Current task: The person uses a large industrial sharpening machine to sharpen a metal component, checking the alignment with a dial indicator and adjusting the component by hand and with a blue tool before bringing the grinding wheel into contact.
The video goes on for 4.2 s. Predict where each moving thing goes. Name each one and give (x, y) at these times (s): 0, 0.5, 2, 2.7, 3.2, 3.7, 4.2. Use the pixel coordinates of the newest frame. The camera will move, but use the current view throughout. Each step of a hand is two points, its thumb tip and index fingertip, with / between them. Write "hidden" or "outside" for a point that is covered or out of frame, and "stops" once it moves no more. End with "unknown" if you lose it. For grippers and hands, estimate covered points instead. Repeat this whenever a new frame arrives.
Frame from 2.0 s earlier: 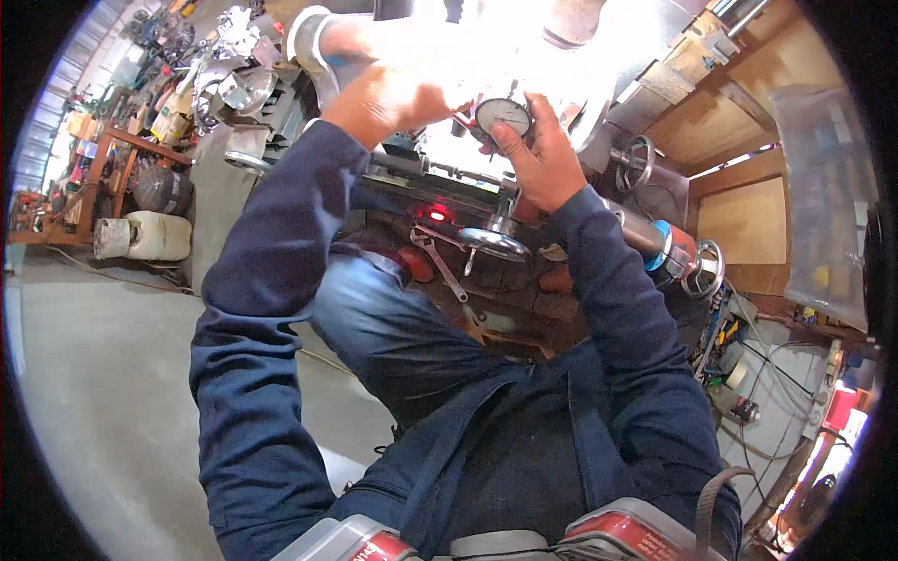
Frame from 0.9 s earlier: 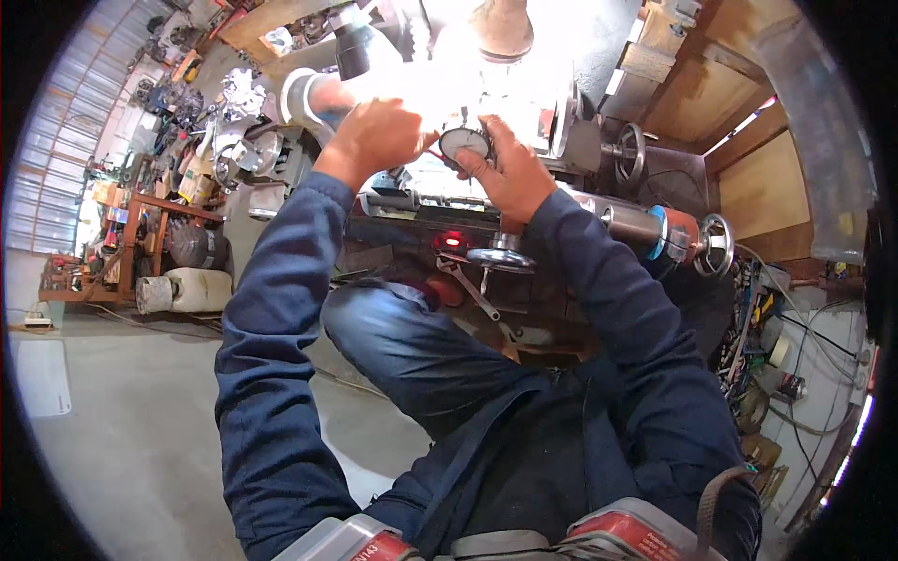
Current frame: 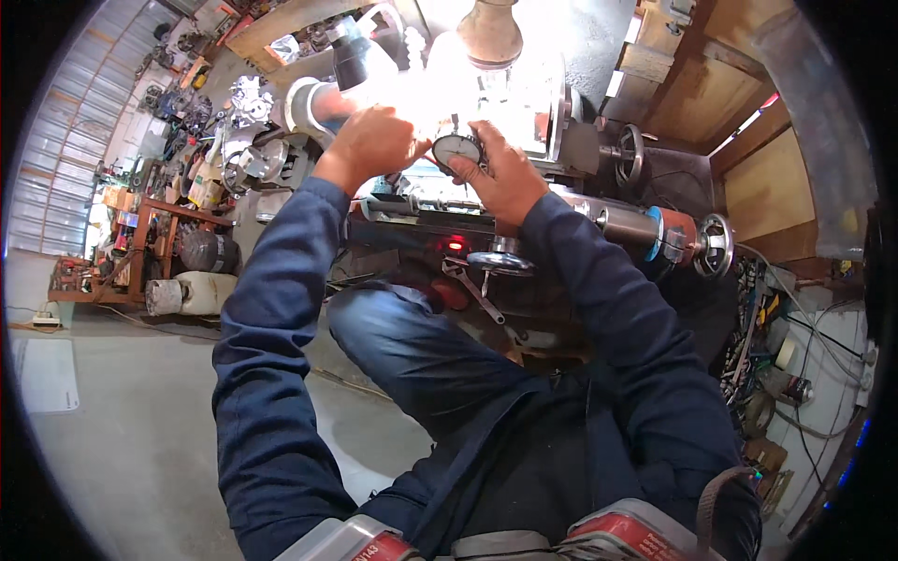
dial indicator on red arm: (456, 153) (459, 152) (467, 152) (479, 143) stops
left hand: (426, 138)/(409, 132) (425, 142)/(401, 138) (428, 139)/(414, 123) (391, 165)/(403, 166) stops
right hand: (454, 162)/(468, 132) (455, 158)/(467, 135) (461, 167)/(476, 130) (471, 172)/(492, 156) (490, 172)/(488, 156) stops

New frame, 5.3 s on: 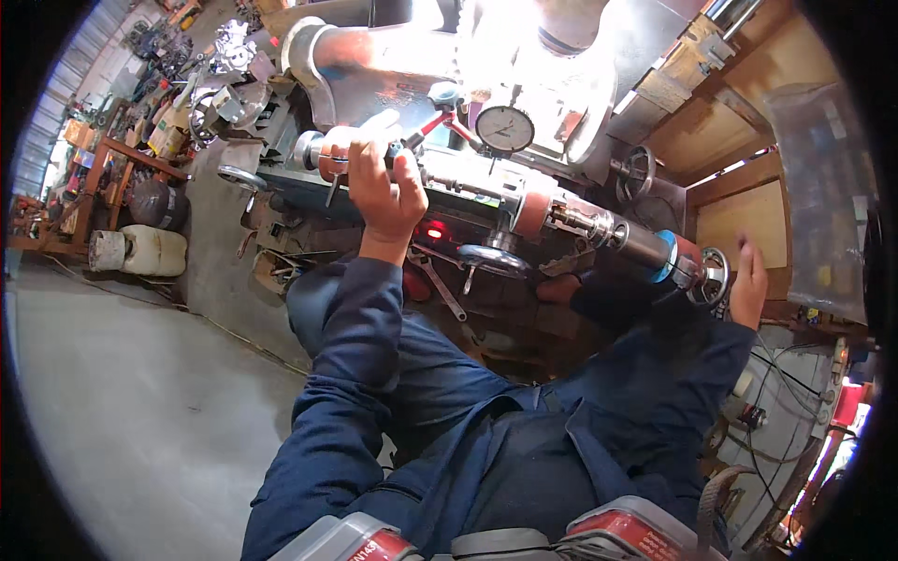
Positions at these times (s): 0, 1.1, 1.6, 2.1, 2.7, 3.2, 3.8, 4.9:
left hand: (388, 148)/(390, 128) (343, 257)/(312, 238) (300, 230)/(287, 228) (338, 246)/(336, 234) (406, 247)/(400, 214) (574, 315)/(577, 296) (575, 311)/(576, 310) (499, 214)/(490, 175)
right hand: (730, 245)/(735, 226) (690, 261)/(690, 253) (680, 344)/(673, 348) (699, 427)/(701, 428) (648, 427)/(646, 443) (706, 407)/(697, 412) (703, 400)/(706, 400) (720, 297)/(720, 283)

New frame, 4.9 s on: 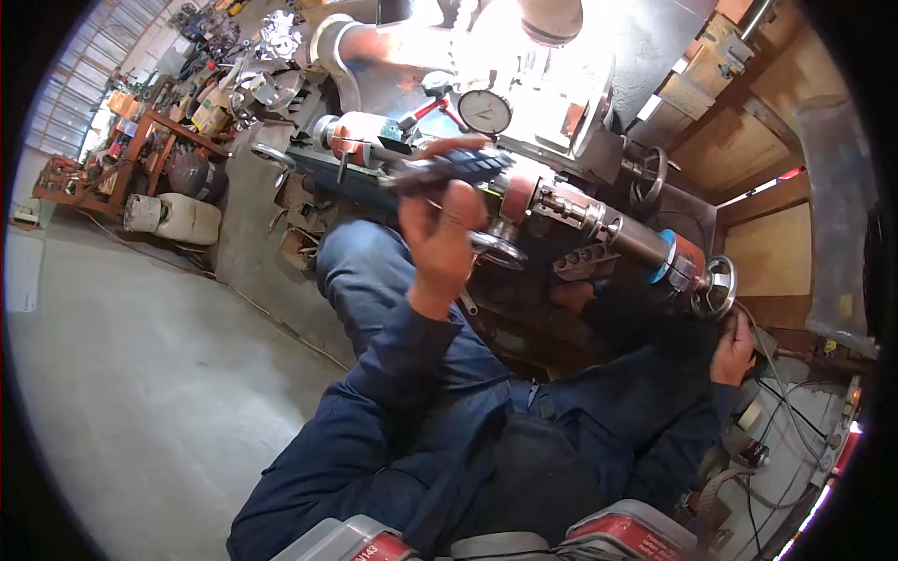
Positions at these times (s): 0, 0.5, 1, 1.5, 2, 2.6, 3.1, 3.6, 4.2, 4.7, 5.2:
blue rotary tool: (449, 171) (404, 160) (411, 162) (412, 165) (423, 169) (446, 187) (413, 201) (413, 202) (417, 198) (418, 193) (435, 190)
left hand: (468, 187)/(469, 153) (418, 163)/(399, 143) (431, 164)/(410, 145) (437, 165)/(417, 146) (448, 169)/(433, 151) (472, 184)/(441, 162) (445, 201)/(406, 176) (440, 201)/(404, 179) (443, 195)/(412, 174) (443, 190)/(413, 170) (455, 184)/(433, 167)
right hand: (733, 317)/(736, 303) (746, 292)/(743, 290) (729, 264)/(723, 261) (705, 305)/(708, 295) (716, 318)/(717, 305) (698, 322)/(705, 298) (701, 316)/(709, 303) (734, 272)/(729, 265) (718, 318)/(714, 314) (742, 282)/(736, 279) (737, 302)/(730, 298)

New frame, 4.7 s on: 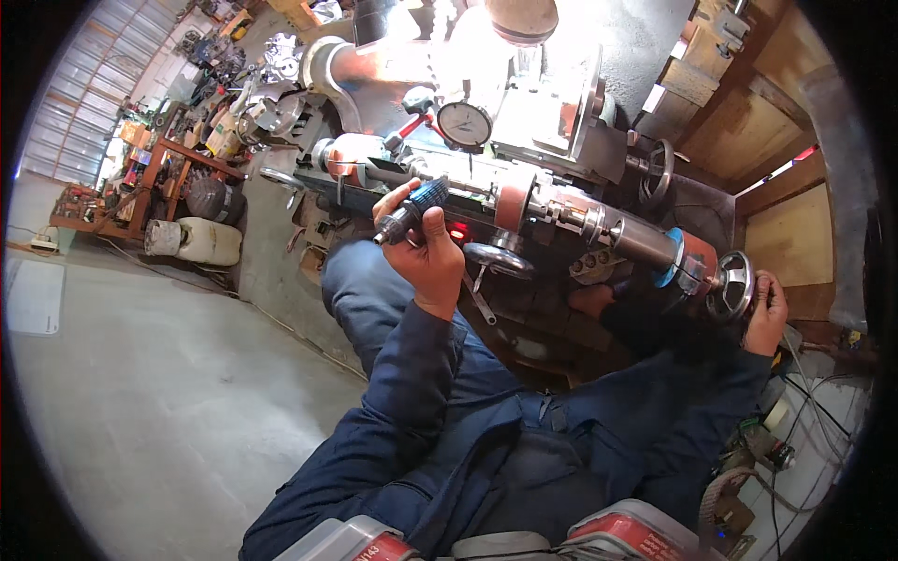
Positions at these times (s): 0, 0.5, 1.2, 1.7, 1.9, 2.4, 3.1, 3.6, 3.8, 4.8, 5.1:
blue rotary tool: (413, 210) (430, 206) (415, 229) (420, 225) (421, 227) (616, 375) hidden hidden hidden hidden hidden
small thin metal bit: hidden hidden hidden hidden hidden hidden (518, 238) (522, 152) (521, 150) (552, 174) (569, 171)
left hand: (436, 205)/(407, 187) (449, 198)/(427, 183) (440, 236)/(407, 202) (443, 228)/(414, 200) (455, 233)/(425, 201) (604, 393)/(613, 371) (520, 244)/(520, 243) (529, 158)/(516, 149) (527, 158)/(520, 151) (543, 178)/(554, 161) (556, 177)/(566, 163)
right hand: (764, 279)/(757, 275) (759, 300)/(751, 297) (724, 298)/(722, 294) (749, 257)/(741, 258) (726, 281)/(720, 278) (664, 368)/(665, 355) (780, 363)/(786, 356) (720, 313)/(735, 298) (715, 321)/(731, 299) (716, 320)/(732, 295) (720, 320)/(737, 294)

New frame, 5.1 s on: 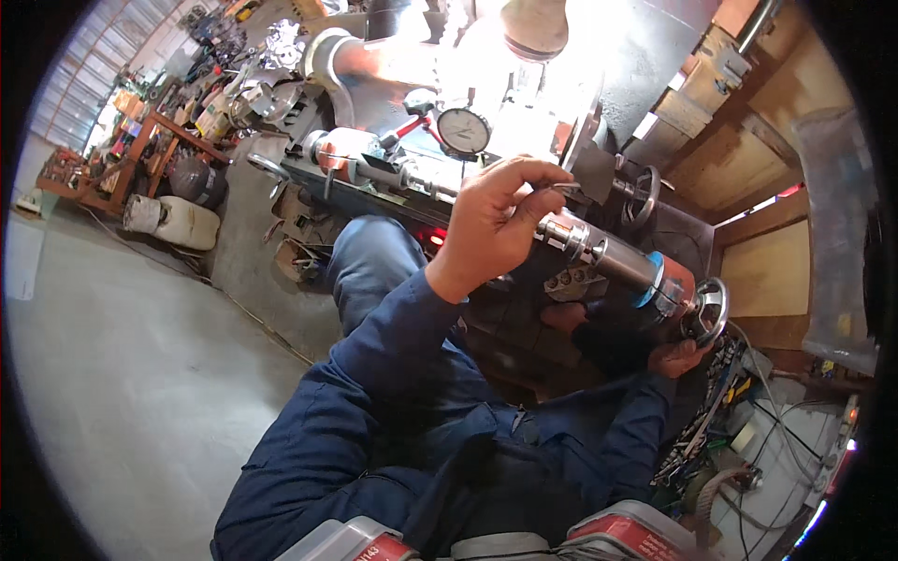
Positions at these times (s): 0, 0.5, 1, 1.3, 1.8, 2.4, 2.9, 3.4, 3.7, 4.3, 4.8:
small thin metal bit: (563, 187) (350, 180) (458, 152) (478, 163) (511, 182) (547, 204) (461, 184) (359, 169) (352, 144) (372, 131) hidden
left hand: (549, 192)/(560, 178) (342, 208)/(349, 172) (447, 166)/(453, 152) (485, 160)/(494, 155) (536, 173)/(532, 177) (532, 181)/(534, 174) (531, 180)/(542, 182) (371, 156)/(353, 122) (358, 145)/(350, 118) (362, 136)/(378, 145) (434, 137)/(445, 134)
right hand: (692, 343)/(711, 320) (723, 295)/(730, 286) (716, 240)/(716, 268) (723, 247)/(721, 266) (724, 247)/(721, 263) (724, 247)/(721, 265) (727, 245)/(722, 257) (725, 295)/(720, 288) (697, 312)/(695, 306) (725, 331)/(723, 323) (716, 309)/(733, 291)

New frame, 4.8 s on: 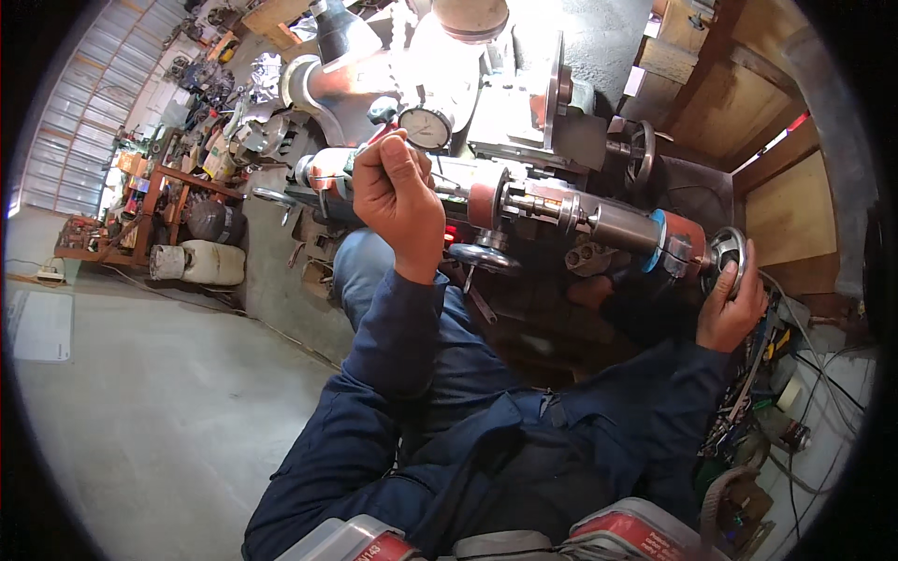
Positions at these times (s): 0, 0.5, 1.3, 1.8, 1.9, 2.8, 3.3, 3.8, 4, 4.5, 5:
small thin metal bit: hidden hidden (429, 185) (403, 186) (358, 186) (352, 146) hidden hidden hidden (423, 183) (413, 194)
left hand: (392, 143)/(405, 137) (426, 156)/(433, 156) (397, 177)/(410, 169) (417, 182)/(422, 170) (381, 180)/(387, 166) (342, 150)/(359, 144) (379, 146)/(392, 152) (395, 148)/(403, 163) (390, 149)/(398, 163) (434, 176)/(431, 169) (427, 195)/(409, 187)
right hand: (735, 262)/(750, 238) (733, 265)/(750, 243) (732, 266)/(750, 244) (745, 297)/(744, 286) (743, 297)/(740, 290) (750, 262)/(735, 256) (733, 286)/(731, 273) stops

